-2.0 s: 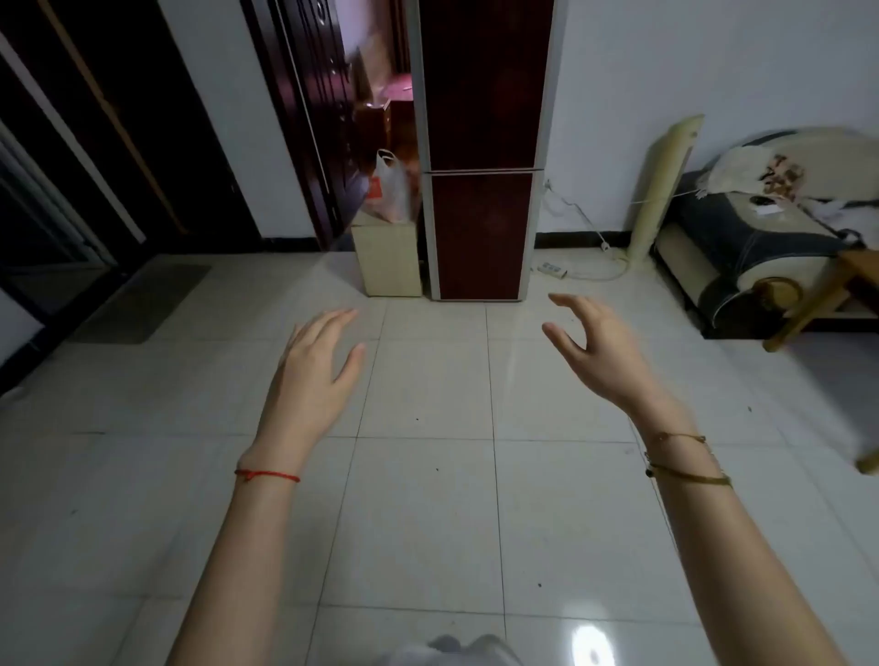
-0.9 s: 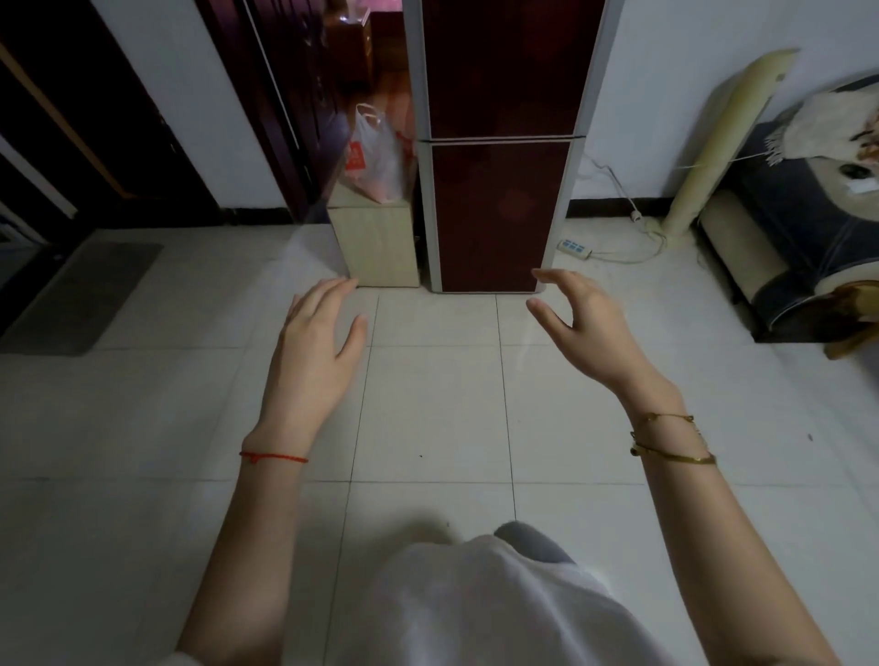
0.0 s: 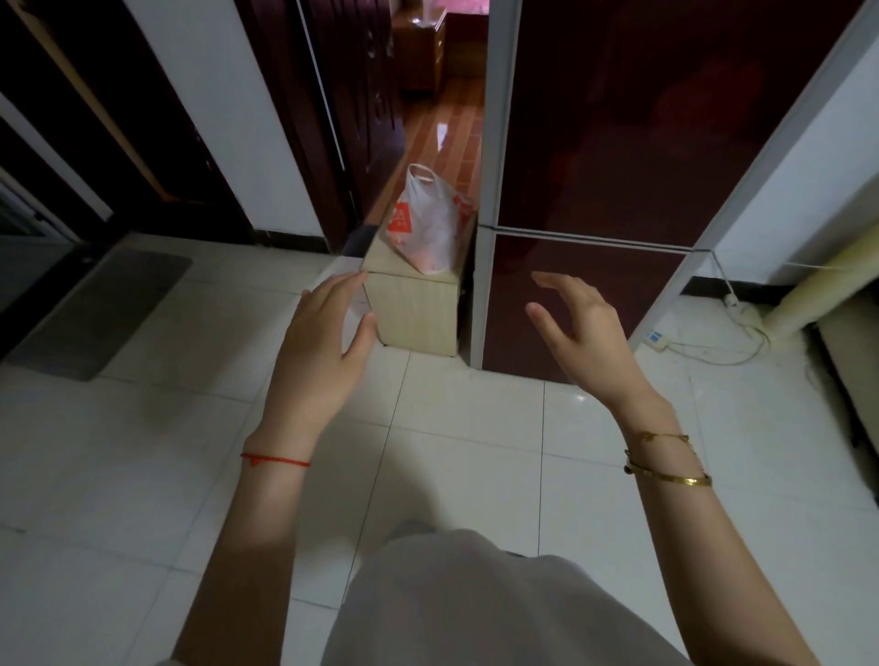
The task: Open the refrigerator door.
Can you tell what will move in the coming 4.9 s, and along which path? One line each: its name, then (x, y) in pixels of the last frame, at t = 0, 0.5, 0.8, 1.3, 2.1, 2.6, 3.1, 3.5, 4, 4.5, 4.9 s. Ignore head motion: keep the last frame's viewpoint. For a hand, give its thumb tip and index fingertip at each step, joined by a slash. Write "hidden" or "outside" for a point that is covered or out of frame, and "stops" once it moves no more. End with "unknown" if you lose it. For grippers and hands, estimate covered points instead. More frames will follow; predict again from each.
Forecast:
dark red upper refrigerator door: (652, 103) (652, 103) (652, 103) (652, 103) (652, 103) (652, 103) outside (688, 27) (692, 53) (781, 85) (853, 90)
left hand: (369, 311)/(364, 268) (363, 208)/(361, 176) (357, 167)/(361, 142) (377, 144)/(384, 121) (471, 81)/(470, 54) (494, 85)/(486, 71) (484, 89)/(485, 81) (477, 121)/(487, 119) (499, 142)/(522, 118) (578, 144)/(602, 81) (675, 195)/(725, 131)
right hand: (531, 307)/(535, 279) (483, 223)/(491, 207) (455, 181)/(466, 168) (458, 162)/(473, 148) outside outside outside (491, 2)/outside (543, 52)/outside (664, 109)/(728, 22) outside

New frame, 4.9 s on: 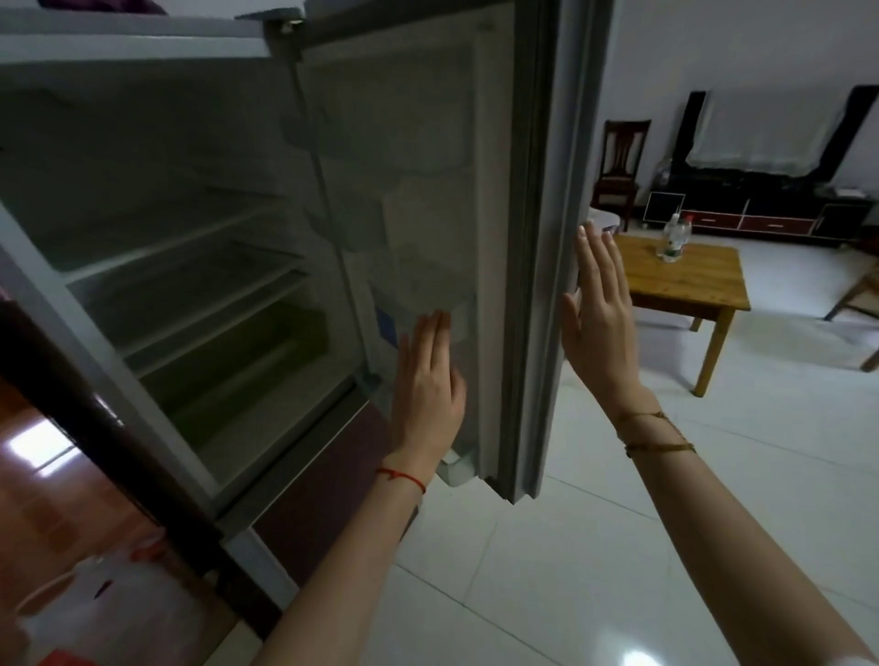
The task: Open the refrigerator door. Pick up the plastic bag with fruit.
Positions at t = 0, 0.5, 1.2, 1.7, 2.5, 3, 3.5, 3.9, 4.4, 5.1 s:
dark red upper refrigerator door: (433, 254) (495, 215) (504, 184) (486, 170) (502, 163) (526, 179) stops
left hand: (455, 367)/(443, 316) (539, 315)/(536, 268) (574, 261)/(571, 225) (563, 232)/(562, 205) (558, 215)/(554, 196) (565, 234)/(547, 215) (577, 331)/(550, 319) (577, 458)/(544, 457) (487, 660)/outside outside
right hand: (573, 287)/(588, 235) (624, 242)/(637, 197) (603, 193)/(615, 163) (581, 176)/(586, 154) (566, 167)/(566, 147) (590, 186)/(581, 167) (584, 263)/(562, 247) (553, 345)/(522, 333) (462, 457)/(425, 444) (187, 528)/(166, 522)

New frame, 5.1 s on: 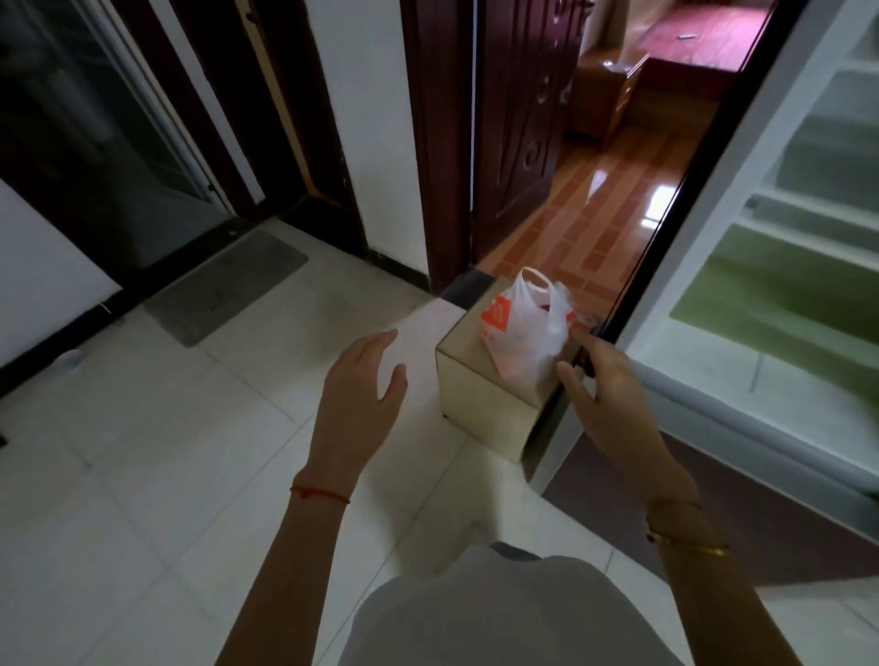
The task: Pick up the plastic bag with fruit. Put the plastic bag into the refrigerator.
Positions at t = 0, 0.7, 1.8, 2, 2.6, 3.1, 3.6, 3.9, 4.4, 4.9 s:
white plastic bag with red print: (527, 330) (527, 330) (532, 324) (532, 318) (529, 292) (513, 298) (505, 311) (497, 328) (525, 379) (676, 427)
clear water bottle with white cap: hidden hidden hidden hidden (514, 281) hidden hidden hidden (485, 357) (634, 412)
orange: hidden hidden hidden hidden hidden (511, 253) (504, 264) (488, 275) (513, 325) (686, 383)
orange: hidden hidden hidden hidden (531, 278) (513, 290) (503, 309) (487, 326) (510, 386) (665, 447)
left hand: (400, 365)/(393, 333) (454, 230)/(459, 212) (521, 271)/(530, 272) (520, 261)/(521, 268) (501, 245)/(508, 247) (479, 235)/(485, 234) (465, 238)/(476, 231) (464, 238)/(479, 231) (513, 261)/(533, 257) (662, 274)/(700, 257)
right hand: (559, 364)/(566, 341) (561, 256)/(570, 244) (553, 303)/(551, 299) (557, 279)/(559, 281) (563, 236)/(566, 238) (560, 244)/(557, 250) (554, 255)/(551, 257) (556, 283)/(554, 278) (631, 346)/(633, 338) outside

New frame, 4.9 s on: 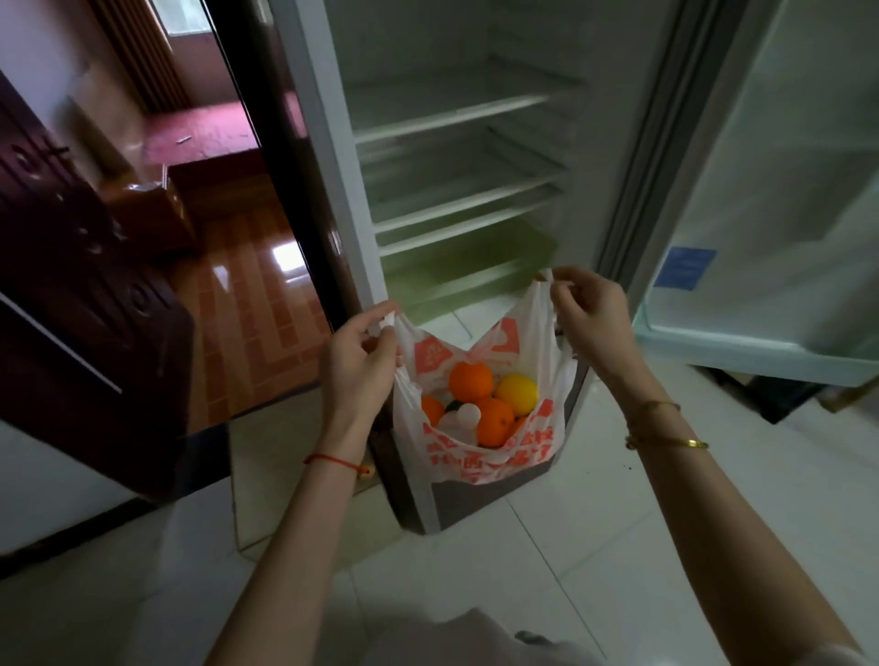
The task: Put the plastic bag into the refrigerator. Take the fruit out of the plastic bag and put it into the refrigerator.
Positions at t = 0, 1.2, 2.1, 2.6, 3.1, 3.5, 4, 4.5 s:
white plastic bag with red print: (481, 402) (513, 268) (550, 275) (553, 273) (554, 270) (559, 268) (572, 272) (588, 277)
clear water bottle with white cap: (460, 424) (504, 310) (537, 316) (524, 319) (523, 324) (521, 310) (564, 250) (699, 218)
orange: (471, 380) (472, 279) (496, 283) (486, 288) stops
orange: (492, 422) (502, 318) (519, 317) stops
left hand: (386, 329)/(395, 300) (444, 229)/(444, 204) (484, 260)/(476, 230) (488, 254)/(480, 222) (495, 254)/(487, 220) (486, 252)/(479, 218) (509, 235)/(501, 203) (548, 220)/(545, 188)
right hand: (553, 280)/(540, 279) (567, 170)/(555, 164) (585, 199)/(597, 199) (541, 316)/(537, 303) (521, 321)/(539, 324) (519, 297)/(515, 302) (561, 225)/(576, 226) (707, 185)/(717, 186)

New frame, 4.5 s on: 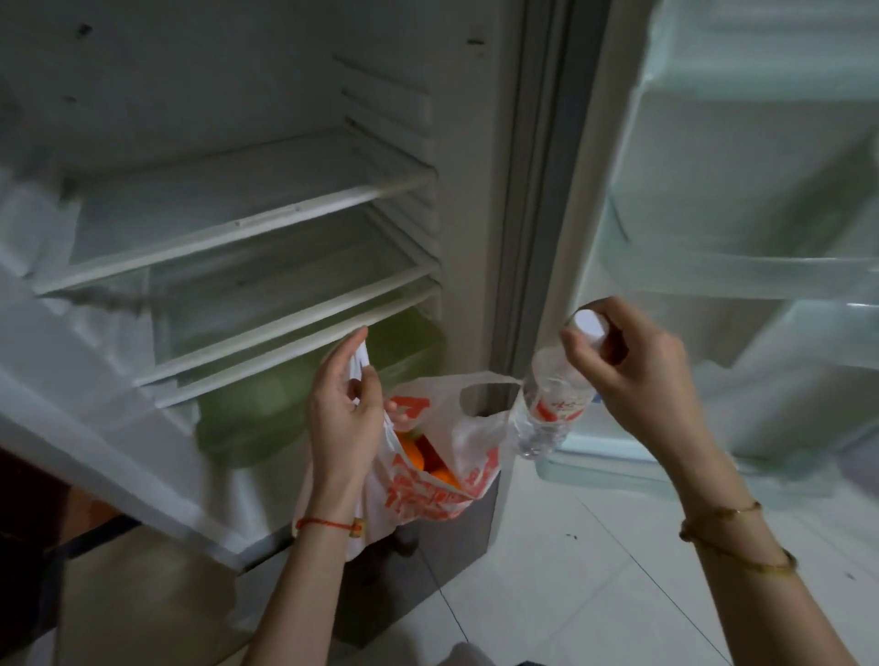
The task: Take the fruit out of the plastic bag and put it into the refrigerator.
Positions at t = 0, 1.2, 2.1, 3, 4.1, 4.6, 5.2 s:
white plastic bag with red print: (426, 456) (420, 446) (353, 434) (357, 438) (348, 433) (346, 432) (359, 434)
clear water bottle with white cap: (556, 391) (558, 416) stops
orange: (305, 456) (305, 456) (305, 456) (300, 437) (94, 194) stops
left hand: (369, 373)/(363, 327) (341, 365)/(339, 317) (218, 441)/(207, 388) (229, 433)/(215, 379) (215, 402)/(197, 357) (227, 405)/(213, 359) (235, 421)/(219, 368)
right hand: (567, 336)/(581, 336) (565, 395)/(597, 370) (389, 414)/(356, 363) (295, 467)/(296, 409) (93, 226)/(106, 156) (198, 251)/(219, 243) (362, 473)/(383, 408)

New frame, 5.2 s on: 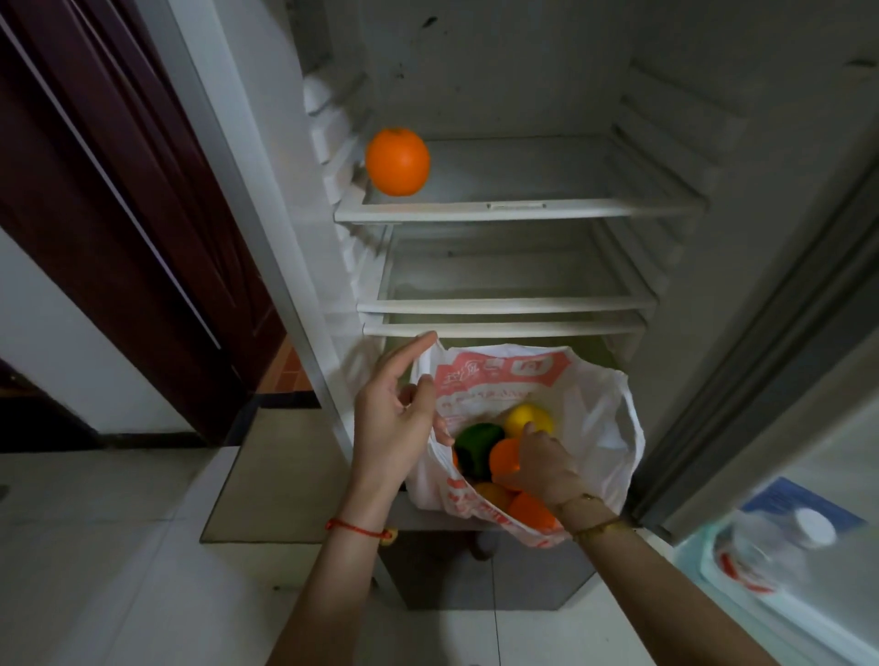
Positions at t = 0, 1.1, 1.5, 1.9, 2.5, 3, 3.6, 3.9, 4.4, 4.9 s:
white plastic bag with red print: (522, 442) (527, 434) (525, 425) (525, 431) (533, 449) (538, 450) (546, 447) (548, 438) (540, 432) (539, 438)
orange: (510, 461) (501, 164) (469, 156) stops
orange: (533, 511) (533, 511) (533, 511) (533, 511) (533, 511) (519, 481) (566, 282) (566, 164) (535, 161) (539, 161)
left hand: (426, 378)/(433, 329) (436, 344)/(445, 297) (434, 339)/(441, 293) (433, 350)/(440, 304) (439, 385)/(447, 335) (442, 385)/(450, 335) (450, 353)/(458, 306) (446, 344)/(451, 298) (432, 340)/(435, 300) (421, 366)/(426, 322)
right hand: (491, 473)/(532, 423) (482, 190)/(525, 128) (459, 172)/(491, 122) (495, 186)/(533, 164) (519, 505)/(526, 488) (507, 501)/(514, 472) (545, 309)/(573, 247) (543, 186)/(588, 120) (515, 173)/(555, 112) (507, 363)/(516, 383)

